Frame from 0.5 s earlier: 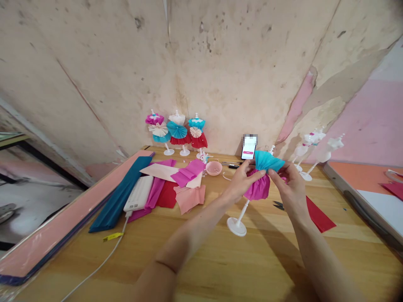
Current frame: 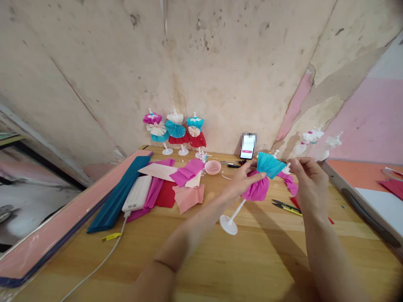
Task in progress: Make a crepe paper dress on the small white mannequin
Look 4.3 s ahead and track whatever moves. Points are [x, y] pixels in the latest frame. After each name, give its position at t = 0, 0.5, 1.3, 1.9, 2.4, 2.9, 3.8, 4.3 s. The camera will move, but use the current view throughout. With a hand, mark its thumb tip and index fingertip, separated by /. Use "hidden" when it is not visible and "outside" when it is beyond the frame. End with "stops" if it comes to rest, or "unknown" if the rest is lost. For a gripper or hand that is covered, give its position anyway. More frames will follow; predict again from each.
right hand: [292, 161]/[289, 164] [270, 171]/[269, 172] [270, 172]/[268, 171] [272, 173]/[269, 172] [268, 171]/[266, 166] [269, 171]/[266, 165] stops

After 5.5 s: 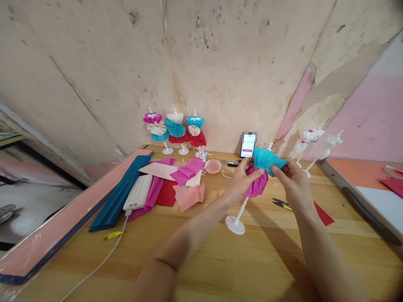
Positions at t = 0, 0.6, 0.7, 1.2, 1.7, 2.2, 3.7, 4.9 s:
right hand: [273, 167]/[273, 164] [271, 170]/[268, 164] [270, 169]/[268, 165] [269, 170]/[267, 165] [268, 170]/[271, 174] [269, 170]/[267, 165] [270, 171]/[270, 166] [269, 170]/[266, 169]

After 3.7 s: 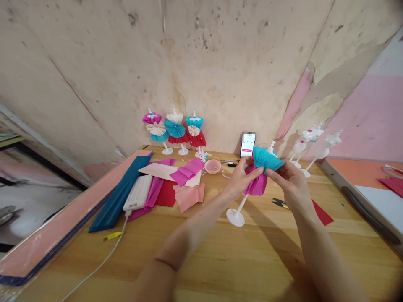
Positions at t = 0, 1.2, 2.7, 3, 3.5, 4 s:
left hand: [264, 168]/[260, 160] [264, 168]/[257, 159] [264, 166]/[253, 154] [264, 167]/[253, 154] [267, 169]/[257, 157] [270, 173]/[259, 156]
right hand: [269, 170]/[269, 166] [268, 170]/[266, 169] [272, 170]/[272, 172] [269, 171]/[269, 173] [270, 170]/[268, 171] [272, 170]/[273, 177]

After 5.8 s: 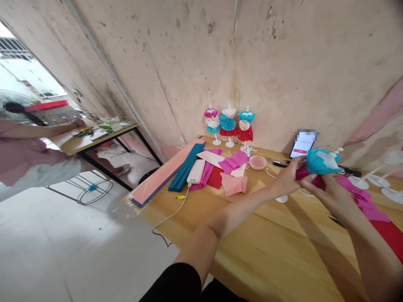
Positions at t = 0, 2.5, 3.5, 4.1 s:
plastic packet of crepe paper with peach top sheet: [166, 171] [123, 187] [120, 189] [129, 182]
left hand: [320, 181]/[310, 156] [152, 208]/[141, 194] [150, 200]/[152, 192] [148, 203]/[152, 199]

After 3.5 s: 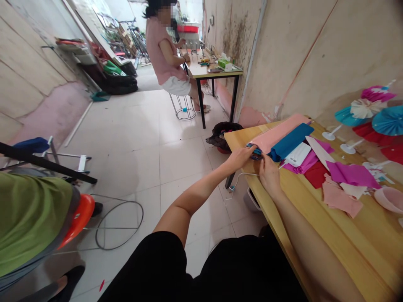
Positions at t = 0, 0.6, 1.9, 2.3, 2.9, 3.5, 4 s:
plastic packet of crepe paper with peach top sheet: [276, 136] [282, 135] [292, 144] [286, 144] [271, 160] [278, 151] [284, 141]
long turquoise crepe paper sheet: [257, 153] [261, 157] [254, 162] [246, 177] [234, 201] [244, 190] [257, 176]
left hand: [253, 155]/[256, 149] [254, 157]/[255, 156] [254, 167]/[262, 155] [255, 161]/[264, 155] [253, 161]/[261, 151] [251, 163]/[258, 155] [258, 163]/[265, 155]
right hand: [263, 161]/[261, 154] [261, 161]/[262, 156] [270, 166]/[266, 160] unknown

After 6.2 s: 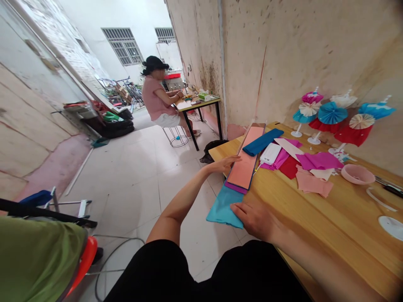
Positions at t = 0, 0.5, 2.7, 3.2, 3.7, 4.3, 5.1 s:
plastic packet of crepe paper with peach top sheet: [246, 159] [247, 160] hidden [253, 149] stops
long turquoise crepe paper sheet: [227, 207] [222, 215] outside [371, 263] [355, 250] [352, 260] [370, 275]
left hand: [235, 172]/[243, 161] [238, 194]/[250, 187] unknown
right hand: [241, 211]/[231, 206] [239, 220]/[231, 216] [328, 252]/[316, 230] outside outside outside outside

